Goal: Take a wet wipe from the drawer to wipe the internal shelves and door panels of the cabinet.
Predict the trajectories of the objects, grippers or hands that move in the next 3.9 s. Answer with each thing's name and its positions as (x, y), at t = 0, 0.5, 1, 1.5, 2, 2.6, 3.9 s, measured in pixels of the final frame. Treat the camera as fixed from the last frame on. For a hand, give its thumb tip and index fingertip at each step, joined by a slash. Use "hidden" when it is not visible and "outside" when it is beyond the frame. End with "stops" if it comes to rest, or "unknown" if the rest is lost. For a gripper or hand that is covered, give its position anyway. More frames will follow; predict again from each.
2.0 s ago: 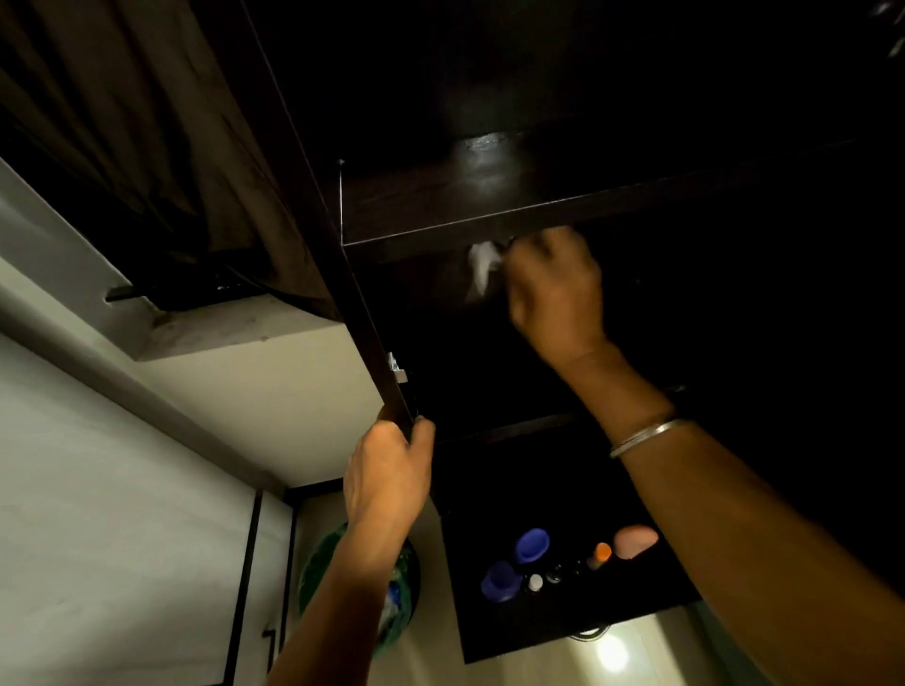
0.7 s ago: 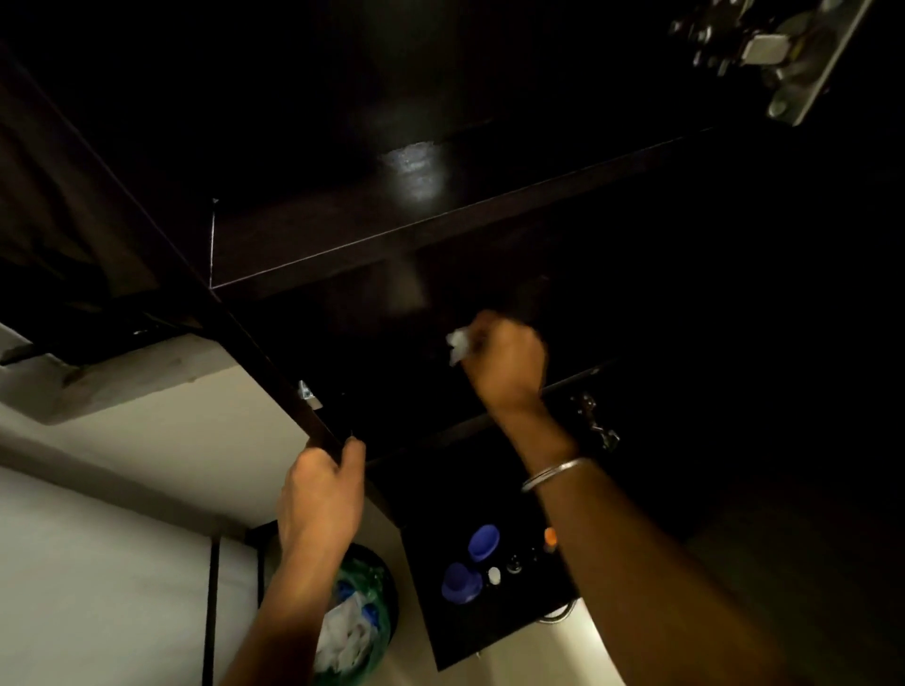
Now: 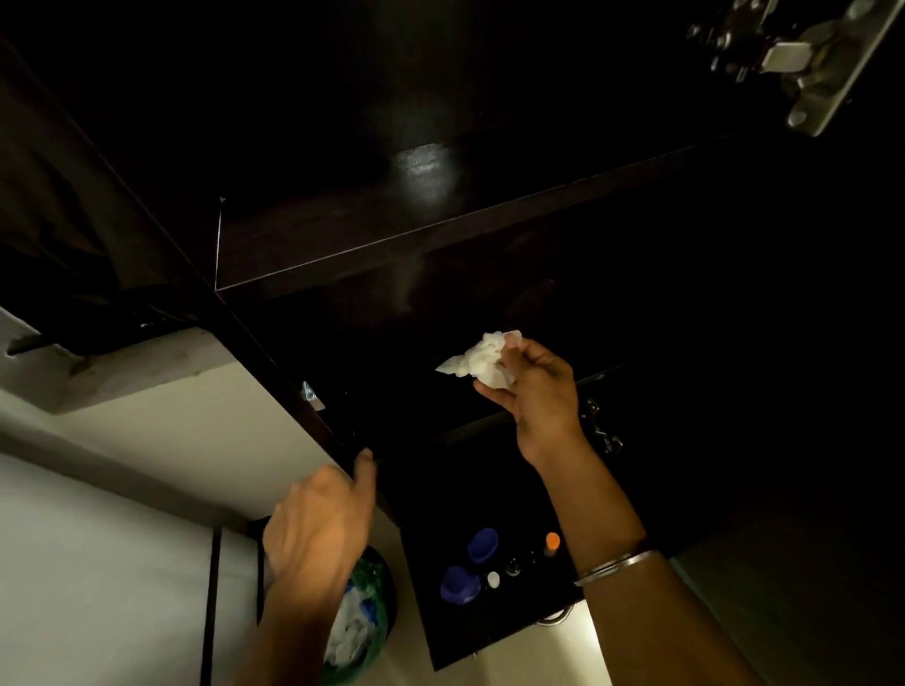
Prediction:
white wet wipe: (484, 359) (488, 369) (527, 401) (503, 411) (616, 268) (559, 253) (517, 267)
left hand: (366, 450)/(358, 507) (463, 371)/(472, 359) (502, 363)/(498, 357) (499, 349)/(502, 348) (312, 375)/(218, 363) (320, 369)/(311, 363) (334, 391)/(313, 376)
right hand: (505, 339)/(488, 343) (506, 340)/(491, 348) (553, 317)/(532, 332) (508, 351)/(482, 373) (571, 230)/(555, 243) (511, 237)/(514, 244) (462, 244)/(508, 238)

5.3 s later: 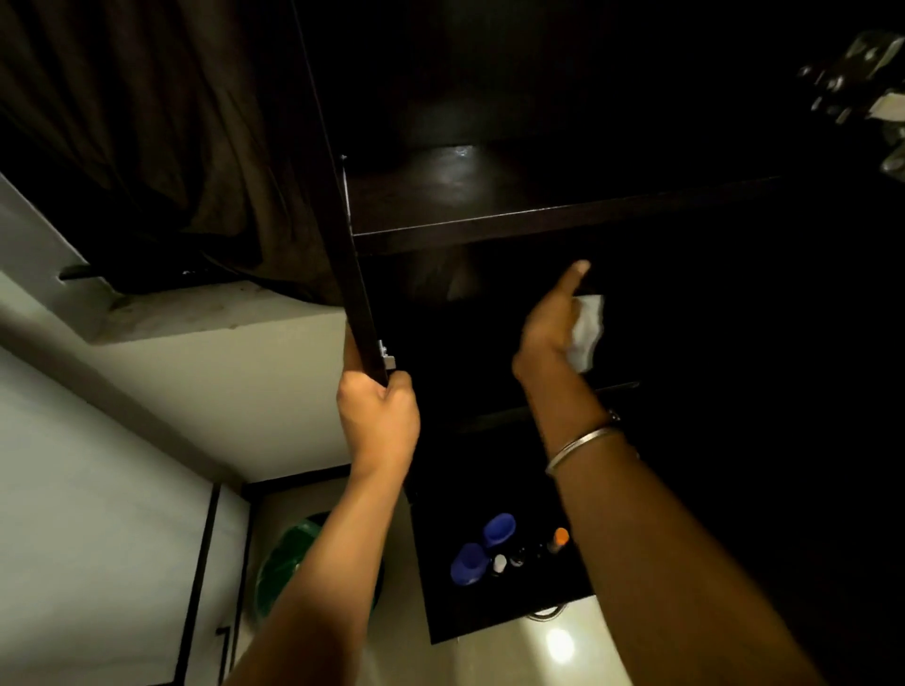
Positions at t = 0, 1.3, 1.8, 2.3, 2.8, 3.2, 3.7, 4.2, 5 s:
white wet wipe: (585, 331) (614, 318) (496, 402) (424, 364) (569, 377) (434, 401) (638, 369) (478, 391) (387, 342)
left hand: (394, 372)/(391, 380) (397, 374)/(394, 390) (395, 374)/(395, 381) (395, 375)/(400, 369) (395, 374)/(395, 379) (395, 373)/(394, 381) (396, 375)/(396, 383) (389, 391)/(388, 384) (343, 384)/(354, 360)
right hand: (592, 264)/(570, 294) (619, 344)/(618, 342) (530, 421)/(524, 390) (397, 445)/(397, 390) (561, 418)/(546, 371) (461, 433)/(439, 407) (654, 414)/(642, 376) (459, 429)/(454, 411) (380, 364)/(385, 358)

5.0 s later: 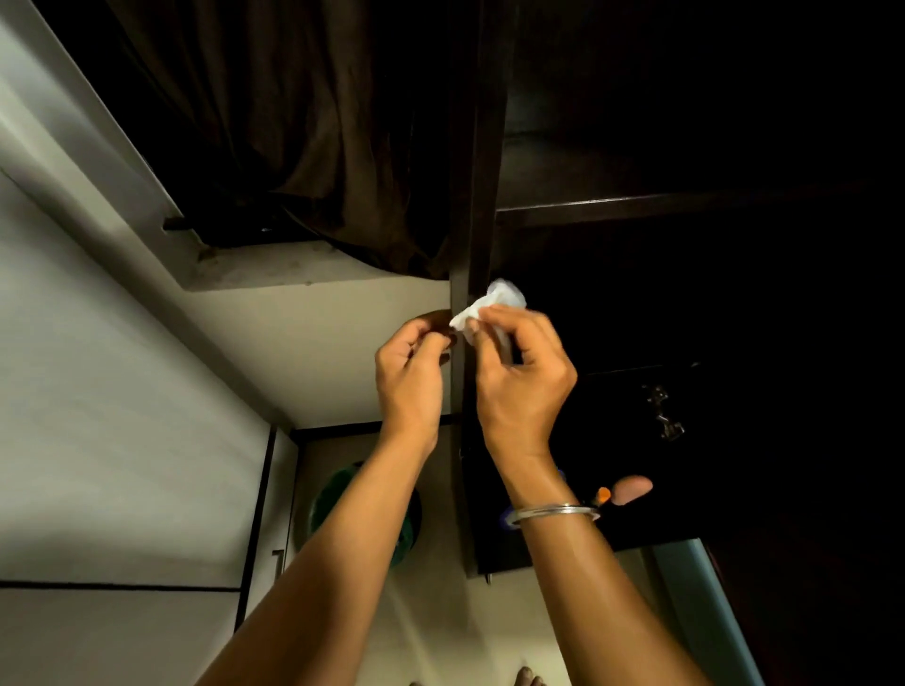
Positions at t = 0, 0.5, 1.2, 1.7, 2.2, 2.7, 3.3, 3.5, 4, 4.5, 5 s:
white wet wipe: (491, 304) (472, 386) (456, 451) (463, 438) (473, 358) (570, 207) hidden hidden hidden hidden hidden
left hand: (437, 339)/(448, 319) (441, 430)/(459, 368) (434, 443)/(454, 389) (447, 453)/(451, 399) (465, 382)/(453, 307) (517, 273)/(522, 83) unknown
right hand: (482, 324)/(488, 318) (469, 396)/(470, 393) (464, 448)/(465, 447) (488, 422)/(493, 428) (468, 366)/(474, 359) (590, 207)/(597, 192) unknown

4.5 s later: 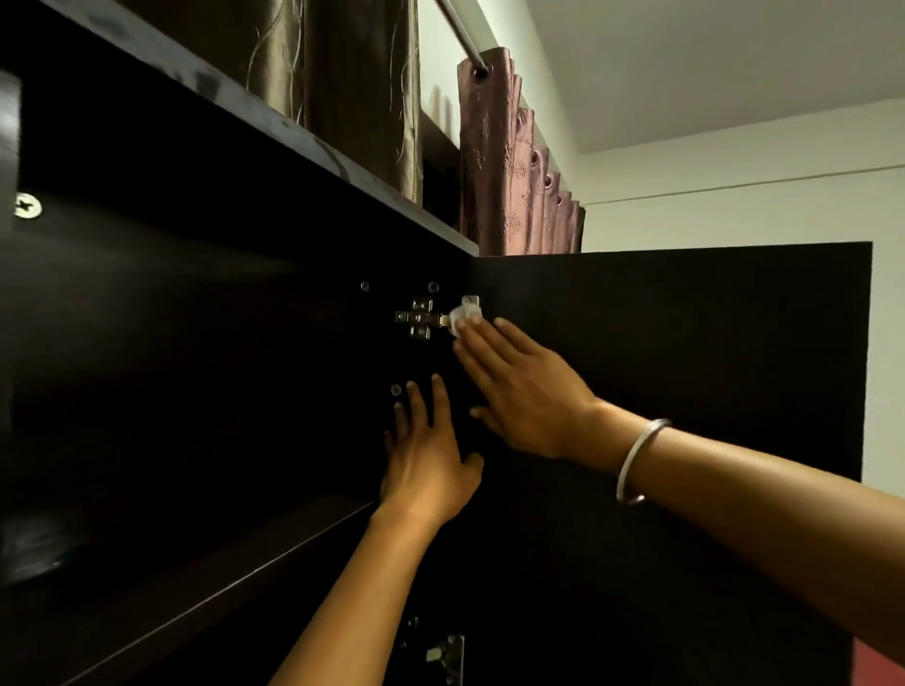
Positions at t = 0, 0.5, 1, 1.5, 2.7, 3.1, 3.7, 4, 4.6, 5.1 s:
white wet wipe: (465, 318) (496, 255) (453, 290) (641, 250) (696, 273) (527, 309) (606, 293) (722, 257) (689, 365) (695, 385)
left hand: (474, 448)/(430, 372) (476, 457)/(430, 371) (478, 464)/(444, 369) (479, 464)/(443, 367) (477, 463)/(445, 370) (445, 443)/(438, 369) (433, 440)/(417, 360) (448, 447)/(431, 367) (515, 452)/(479, 380) (517, 455)/(479, 381)
right hand: (474, 395)/(460, 332) (493, 330)/(490, 274) (474, 344)/(457, 302) (612, 312)/(606, 250) (695, 359)/(683, 289) (553, 373)/(530, 320) (568, 393)/(558, 332) (714, 333)/(711, 268) (695, 406)/(671, 374) (693, 465)/(669, 445)

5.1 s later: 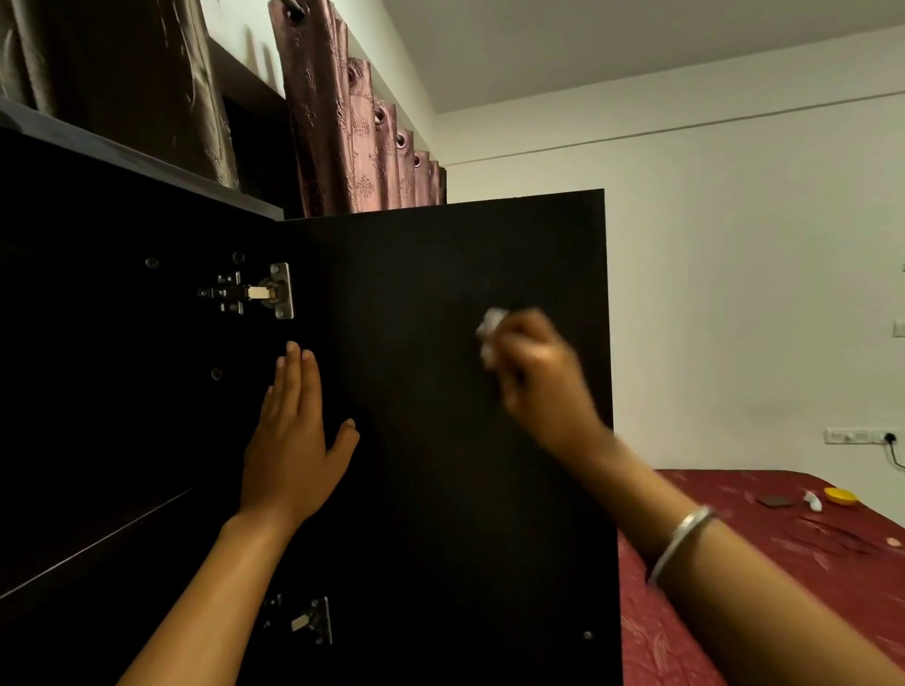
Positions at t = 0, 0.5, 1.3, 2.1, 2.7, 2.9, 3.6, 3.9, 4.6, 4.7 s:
white wet wipe: (492, 324) (476, 417) (398, 304) (335, 437) (502, 308) (424, 515) (592, 329) (554, 441) (521, 464) (529, 421)
left hand: (351, 415)/(299, 350) (355, 420)/(295, 350) (275, 429)/(277, 394) (232, 427)/(244, 393) (314, 491)/(298, 417) (337, 484)/(324, 409) (398, 494)/(390, 414) (413, 495)/(393, 418) (430, 480)/(391, 412) (436, 477)/(393, 411)
right hand: (496, 394)/(476, 380) (498, 447)/(472, 413) (412, 353)/(396, 316) (379, 475)/(343, 447) (476, 370)/(487, 316) (470, 545)/(425, 521) (559, 423)/(573, 358) (591, 488)/(551, 460) (561, 504)/(524, 464) (562, 474)/(530, 433)

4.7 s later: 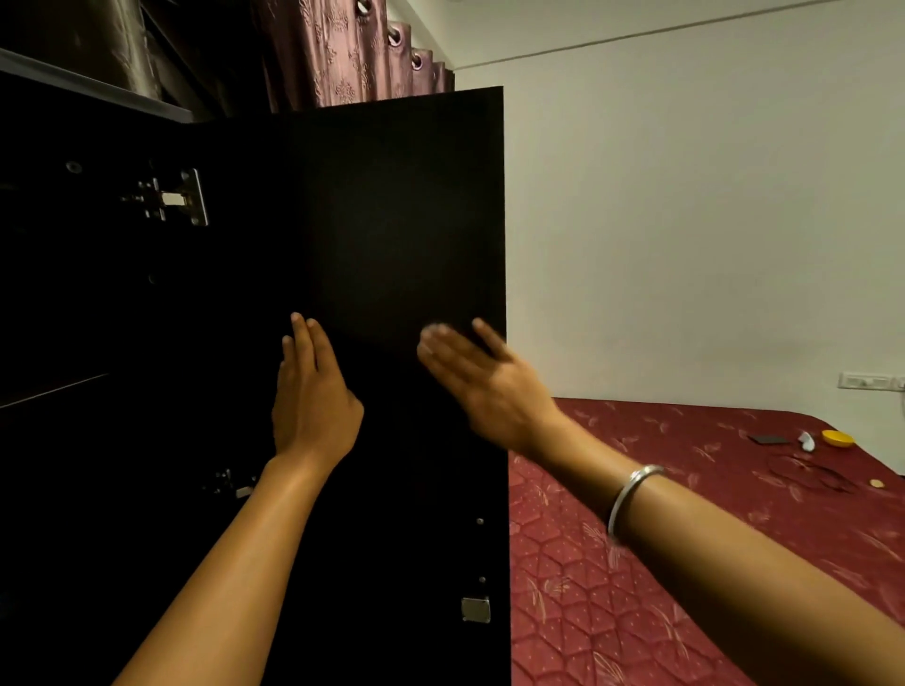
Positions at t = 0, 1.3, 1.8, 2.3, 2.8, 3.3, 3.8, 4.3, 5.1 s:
white wet wipe: (430, 334) (487, 377) (470, 304) (341, 434) (274, 456) (232, 455) (358, 457) (322, 450) (471, 341)
left hand: (345, 381)/(304, 319) (299, 399)/(275, 330) (300, 388)/(271, 324) (233, 411)/(216, 356) (186, 472)/(186, 428) (166, 502)/(175, 458) (259, 469)/(249, 405) (279, 455)/(263, 392) (295, 444)/(275, 380)
right hand: (458, 383)/(429, 345) (468, 411)/(487, 359) (429, 370)/(467, 311) (361, 484)/(341, 434) (298, 507)/(269, 468) (258, 496)/(234, 455) (379, 514)/(351, 467) (327, 513)/(321, 449) (448, 394)/(473, 338)

